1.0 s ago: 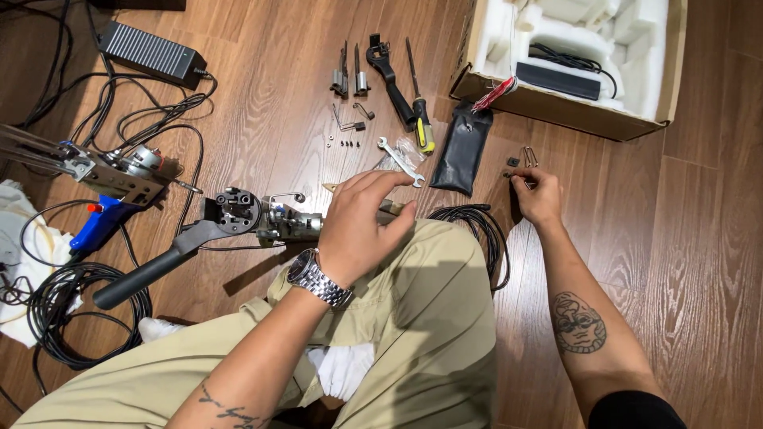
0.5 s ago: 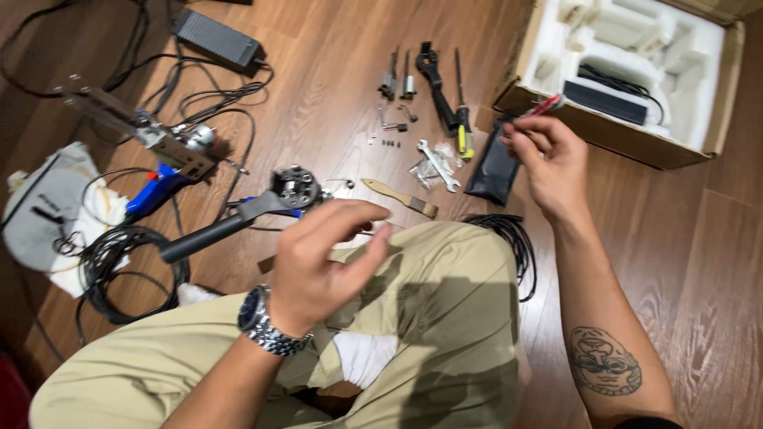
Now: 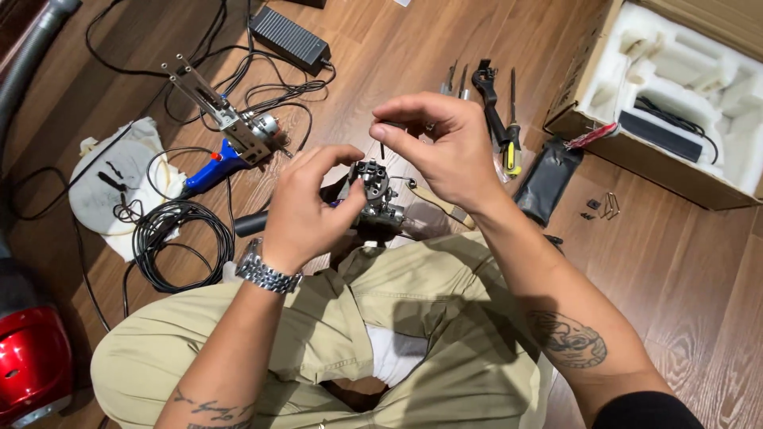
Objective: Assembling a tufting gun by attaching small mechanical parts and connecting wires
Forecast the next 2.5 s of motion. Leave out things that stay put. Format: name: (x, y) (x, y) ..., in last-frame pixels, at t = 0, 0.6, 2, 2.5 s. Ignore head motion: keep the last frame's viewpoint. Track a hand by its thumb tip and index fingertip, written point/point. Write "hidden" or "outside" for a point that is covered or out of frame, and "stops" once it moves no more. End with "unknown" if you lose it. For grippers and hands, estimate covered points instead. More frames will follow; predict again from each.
small black screw: (381, 149) (355, 157) (348, 158) hidden
left hand: (359, 185)/(364, 157) (351, 183)/(356, 157) (316, 147)/(336, 130) (343, 168)/(351, 152)
right hand: (371, 136)/(374, 111) (359, 153)/(356, 142) (369, 154)/(353, 154) (384, 161)/(345, 152)

